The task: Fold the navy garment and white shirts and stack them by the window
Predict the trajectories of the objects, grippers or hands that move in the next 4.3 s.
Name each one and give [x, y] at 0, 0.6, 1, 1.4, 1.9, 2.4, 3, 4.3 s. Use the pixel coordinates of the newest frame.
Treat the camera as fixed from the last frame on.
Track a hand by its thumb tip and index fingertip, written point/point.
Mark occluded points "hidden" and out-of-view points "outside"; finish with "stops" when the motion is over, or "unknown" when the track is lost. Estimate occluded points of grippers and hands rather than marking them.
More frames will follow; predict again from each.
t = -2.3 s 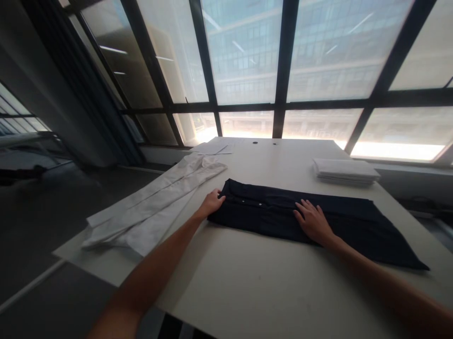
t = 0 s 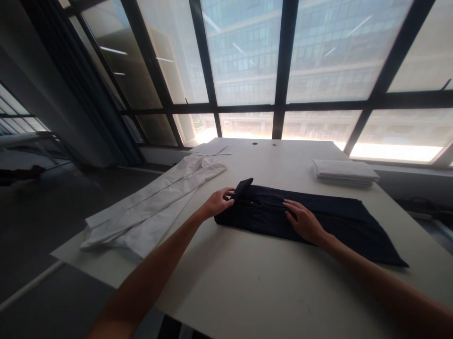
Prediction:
navy shirt: [294, 216] [303, 217] [305, 215] [309, 218] [316, 220] [315, 218] stops
left hand: [233, 201]/[236, 191] [242, 216]/[249, 204] [252, 210]/[257, 199] [251, 210]/[256, 202] [257, 226]/[259, 209] [267, 195]/[264, 186] [281, 219]/[282, 204] [285, 233]/[291, 219]
right hand: [286, 212]/[280, 204] [250, 195]/[251, 194] unknown

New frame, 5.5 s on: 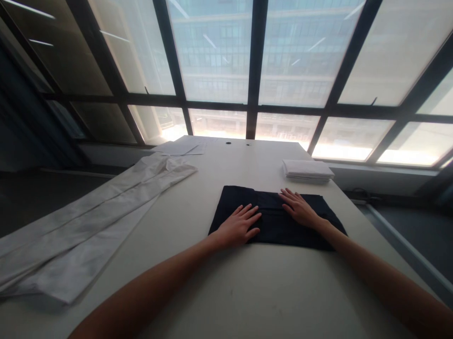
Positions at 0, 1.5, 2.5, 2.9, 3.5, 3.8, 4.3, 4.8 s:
navy shirt: [277, 218] [277, 217] [279, 216] [271, 215] [262, 217] [260, 215] stops
right hand: [284, 204]/[278, 193] [327, 206]/[332, 212] [324, 202]/[322, 202] [295, 190]/[295, 188] [284, 202]/[282, 193] [268, 218]/[269, 202] [265, 201]/[265, 191] [262, 218]/[260, 204]

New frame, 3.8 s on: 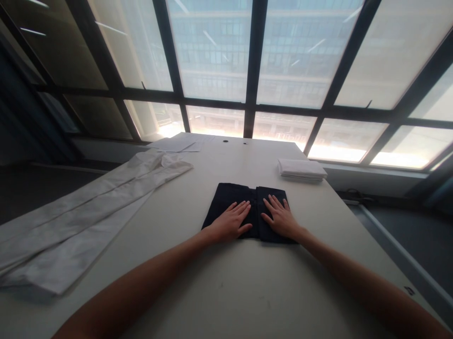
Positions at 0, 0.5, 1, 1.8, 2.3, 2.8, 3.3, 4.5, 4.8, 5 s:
navy shirt: [253, 212] [254, 212] [252, 211] [248, 211] [247, 211] [250, 208] [272, 217] [263, 205] stops
left hand: [252, 226]/[253, 206] [251, 226]/[253, 207] [252, 224]/[253, 207] [234, 200]/[237, 192] [220, 195]/[214, 192] [237, 191]/[236, 181] [269, 216]/[273, 210] unknown
right hand: [261, 215]/[263, 200] [259, 199]/[259, 189] [255, 215]/[254, 202] [258, 217]/[257, 203] [254, 220]/[252, 205] [251, 214]/[248, 200] [285, 191]/[281, 188] [287, 193]/[281, 189] [250, 197]/[245, 190] [254, 193]/[251, 187]

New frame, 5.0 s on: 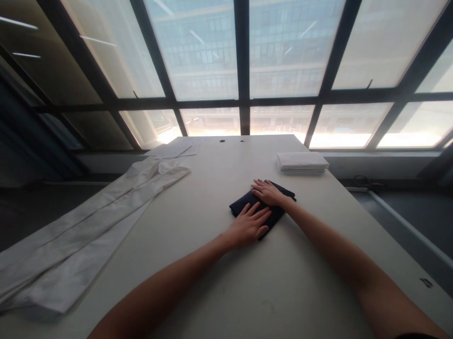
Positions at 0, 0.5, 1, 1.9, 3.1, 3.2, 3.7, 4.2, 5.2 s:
navy shirt: [263, 206] [262, 201] [260, 201] [265, 199] [263, 187] [265, 182] [268, 159] [294, 139] [298, 153]
left hand: [268, 227]/[272, 212] [257, 228]/[265, 212] [262, 194]/[260, 184] [253, 203]/[256, 193] [249, 201]/[249, 192] [247, 197]/[246, 189] [254, 171]/[258, 176] [278, 149]/[274, 147] [274, 160]/[272, 155]
right hand: [253, 191]/[249, 185] [273, 184]/[271, 178] [263, 189]/[260, 182] [279, 185]/[283, 188] [279, 183]/[277, 178] [281, 178]/[279, 172] [278, 148]/[275, 140] unknown

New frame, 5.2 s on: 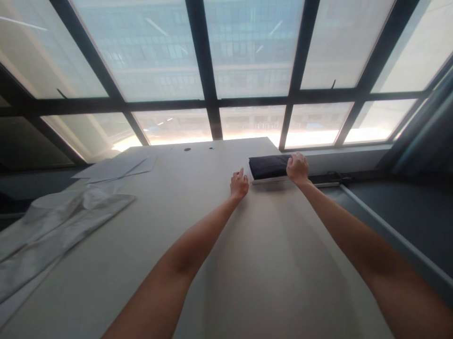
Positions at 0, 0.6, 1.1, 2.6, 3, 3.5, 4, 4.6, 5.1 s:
navy shirt: [271, 167] [268, 178] stops
white shirt: [46, 231] [46, 231] [46, 231] [46, 231] outside outside outside [72, 306] [89, 287]
white shirt: [21, 297] [21, 297] [21, 297] [21, 297] [21, 297] [21, 297] [21, 297] outside outside
left hand: [245, 174]/[244, 167] [212, 203]/[213, 192] [189, 219]/[194, 207] [148, 245]/[155, 232] [13, 306]/[29, 278] outside outside [78, 271]/[99, 251] [39, 295]/[53, 274]
right hand: [290, 159]/[289, 155] [222, 205]/[226, 196] [192, 225]/[196, 211] [200, 225]/[199, 215] [199, 226]/[199, 217] [201, 226]/[201, 218] [201, 226]/[200, 217] [175, 240]/[171, 235] [143, 240]/[141, 231]

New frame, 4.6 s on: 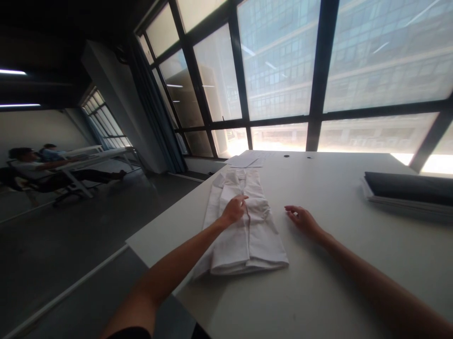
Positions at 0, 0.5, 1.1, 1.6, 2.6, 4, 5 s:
white shirt: [246, 217] [244, 214] [322, 229] [321, 238] [295, 228] [290, 231] [296, 235]
white shirt: [211, 221] [208, 233] [213, 219] [206, 217] [191, 212] stops
left hand: [243, 203]/[249, 198] [223, 208]/[225, 202] [210, 205]/[211, 199] unknown
right hand: [288, 212]/[283, 208] [264, 204]/[262, 198] [336, 212]/[330, 209] [352, 234]/[345, 230] [303, 227]/[297, 216] [357, 225]/[349, 219] [360, 245]/[357, 254]

